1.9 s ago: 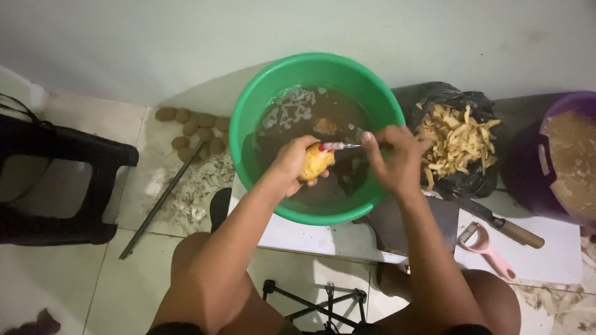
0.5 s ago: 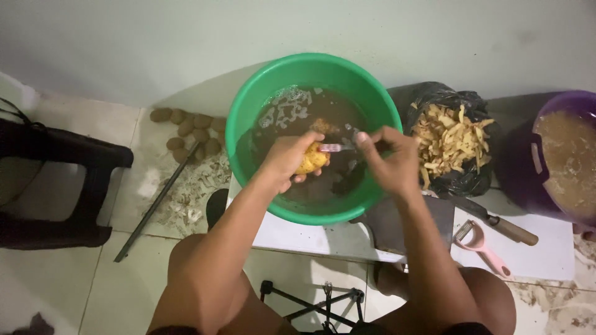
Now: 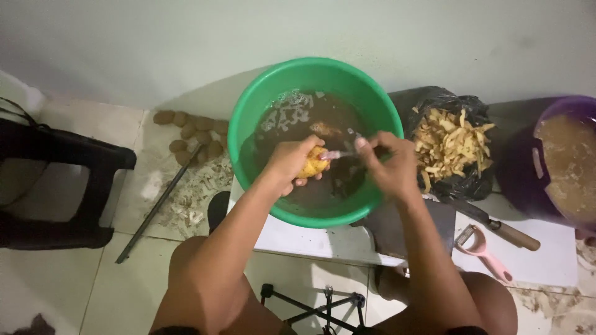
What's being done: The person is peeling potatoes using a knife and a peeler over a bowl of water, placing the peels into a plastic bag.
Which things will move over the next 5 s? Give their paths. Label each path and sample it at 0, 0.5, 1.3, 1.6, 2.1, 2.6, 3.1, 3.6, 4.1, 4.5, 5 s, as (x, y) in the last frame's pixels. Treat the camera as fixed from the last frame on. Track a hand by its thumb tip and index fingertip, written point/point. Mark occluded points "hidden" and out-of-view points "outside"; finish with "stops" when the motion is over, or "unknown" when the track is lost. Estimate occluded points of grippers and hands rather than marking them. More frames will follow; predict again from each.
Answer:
yellow potato: (314, 162) (313, 159) (296, 146) (304, 150) (308, 154) stops
toothbrush with red and white bristles: (351, 154) (361, 145) (355, 170) (357, 167) (348, 145) (334, 155) (344, 147) (343, 150) (328, 166) (326, 170) (331, 161)
left hand: (324, 138)/(322, 155) (322, 137)/(323, 153) (294, 130)/(294, 135) (303, 129)/(308, 139) (313, 128)/(323, 146) (315, 135)/(321, 150) (311, 134)/(321, 149) (305, 117)/(328, 145) (303, 115)/(327, 151) (302, 116)/(328, 149) (302, 120)/(325, 146)
right hand: (359, 142)/(364, 153) (370, 136)/(377, 147) (359, 177)/(356, 181) (371, 170)/(368, 168) (354, 144)/(353, 150) (340, 151)/(337, 154) (354, 143)/(350, 148) (350, 146)/(346, 152) (329, 163)/(327, 168) (327, 165)/(325, 170) (339, 159)/(336, 161)

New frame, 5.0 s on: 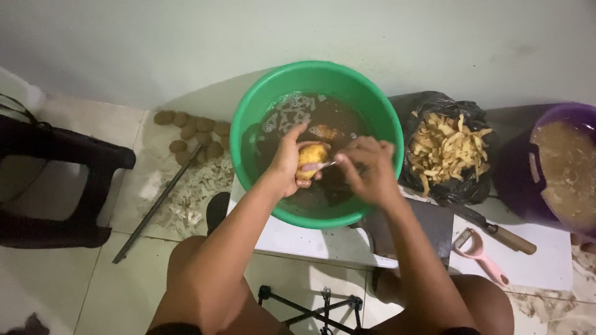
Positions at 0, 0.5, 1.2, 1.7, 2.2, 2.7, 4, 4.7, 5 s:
toothbrush with red and white bristles: (332, 163) (345, 154) (347, 151) (351, 149) (334, 161) (341, 152) (332, 159) (331, 168) (348, 155)
left hand: (304, 122)/(326, 148) (309, 126)/(330, 151) (313, 130)/(331, 151) (294, 113)/(328, 152) (293, 114)/(327, 153) (290, 112)/(328, 152) (319, 133)/(319, 155) (311, 138)/(319, 159) (314, 137)/(324, 160)
right hand: (340, 160)/(338, 162) (351, 150)/(351, 155) (358, 144)/(355, 154) (358, 145)/(355, 153) (341, 157)/(342, 167) (351, 148)/(346, 153) (334, 153)/(341, 161) (334, 162)/(342, 166) (354, 149)/(360, 152)

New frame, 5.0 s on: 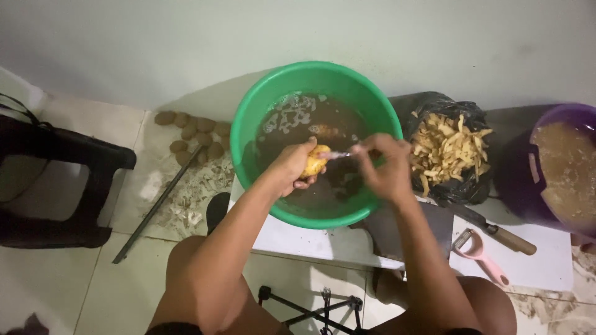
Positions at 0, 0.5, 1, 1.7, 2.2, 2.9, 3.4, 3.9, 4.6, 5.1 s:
yellow potato: (315, 161) (313, 155) (302, 150) (309, 160) (314, 168) (314, 166) (314, 164) (313, 163) (299, 150) (313, 157)
toothbrush with red and white bristles: (347, 154) (330, 167) (353, 159) (351, 148) (350, 151) (355, 151) (346, 158) (334, 165) (345, 175) (347, 152)
left hand: (313, 136)/(324, 159) (311, 136)/(315, 160) (307, 127)/(312, 145) (316, 133)/(324, 154) (322, 144)/(323, 163) (322, 146)/(326, 164) (318, 146)/(323, 163) (317, 145)/(320, 161) (308, 125)/(310, 143) (321, 133)/(328, 154)
right hand: (354, 149)/(360, 151) (334, 161)/(342, 167) (360, 155)/(368, 158) (356, 145)/(363, 152) (358, 144)/(364, 153) (363, 145)/(370, 150) (355, 150)/(359, 158) (338, 158)/(346, 167) (348, 171)/(352, 175) (353, 146)/(361, 153)

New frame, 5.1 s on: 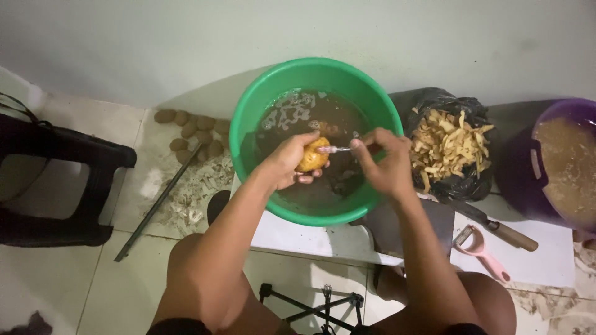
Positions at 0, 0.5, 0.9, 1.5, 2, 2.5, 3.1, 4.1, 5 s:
toothbrush with red and white bristles: (347, 149) (338, 159) (329, 167) (338, 159) (337, 158) (337, 160) (345, 153) (355, 142) (349, 170)
left hand: (321, 131)/(328, 151) (322, 142)/(323, 158) (318, 142)/(322, 157) (318, 141)/(323, 155) (314, 139)/(319, 154) (314, 140)/(319, 155) (313, 138)/(320, 155) (320, 139)/(328, 155) (311, 128)/(317, 145)
right hand: (353, 143)/(360, 150) (343, 155)/(350, 160) (335, 161)/(343, 167) (347, 152)/(352, 159) (344, 151)/(351, 157) (344, 154)/(351, 160) (355, 145)/(359, 153) (368, 138)/(373, 147) (352, 164)/(358, 164)

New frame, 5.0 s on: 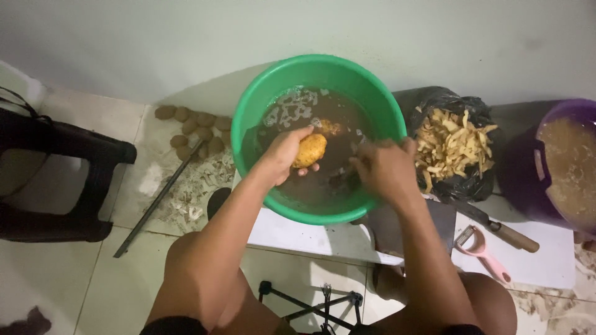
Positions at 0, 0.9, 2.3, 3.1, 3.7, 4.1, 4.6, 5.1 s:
yellow potato: (309, 151) (317, 167) (318, 165) (317, 165) (314, 159) stops
toothbrush with red and white bristles: (351, 168) (332, 166) (353, 151) (357, 148) (339, 159) (338, 157) (352, 149) (340, 158)
left hand: (313, 126)/(319, 143) (321, 149)/(324, 164) (323, 144)/(326, 160) (321, 142)/(326, 159) (321, 137)/(325, 153) (314, 137)/(319, 152) (319, 136)/(324, 150) (317, 133)/(321, 149)
right hand: (355, 162)/(360, 162) (337, 157)/(344, 163) (361, 145)/(368, 148) (364, 141)/(371, 147) (347, 150)/(352, 159) (348, 151)/(354, 156) (362, 143)/(368, 150) (349, 151)/(354, 157)

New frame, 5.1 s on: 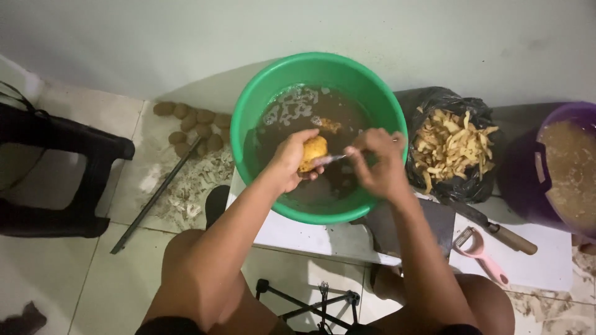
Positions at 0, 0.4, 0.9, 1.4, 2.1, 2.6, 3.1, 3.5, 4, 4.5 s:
toothbrush with red and white bristles: (341, 156) (344, 154) (330, 164) (345, 154) (346, 162) (343, 152) (332, 162) (336, 158) (345, 170) (332, 157)
left hand: (318, 131)/(321, 147) (316, 131)/(323, 146) (313, 131)/(318, 144) (311, 131)/(320, 145) (298, 125)/(309, 136) (309, 132)/(318, 146) (307, 133)/(315, 145) (314, 122)/(315, 138) (312, 124)/(318, 141) (321, 135)/(320, 151)
right hand: (350, 150)/(355, 156) (352, 148)/(358, 153) (335, 158)/(340, 161) (355, 148)/(360, 151) (351, 157)/(360, 161) (352, 144)/(357, 150) (336, 156)/(344, 160) (342, 154)/(354, 158) (347, 163)/(355, 166) (338, 150)/(349, 157)

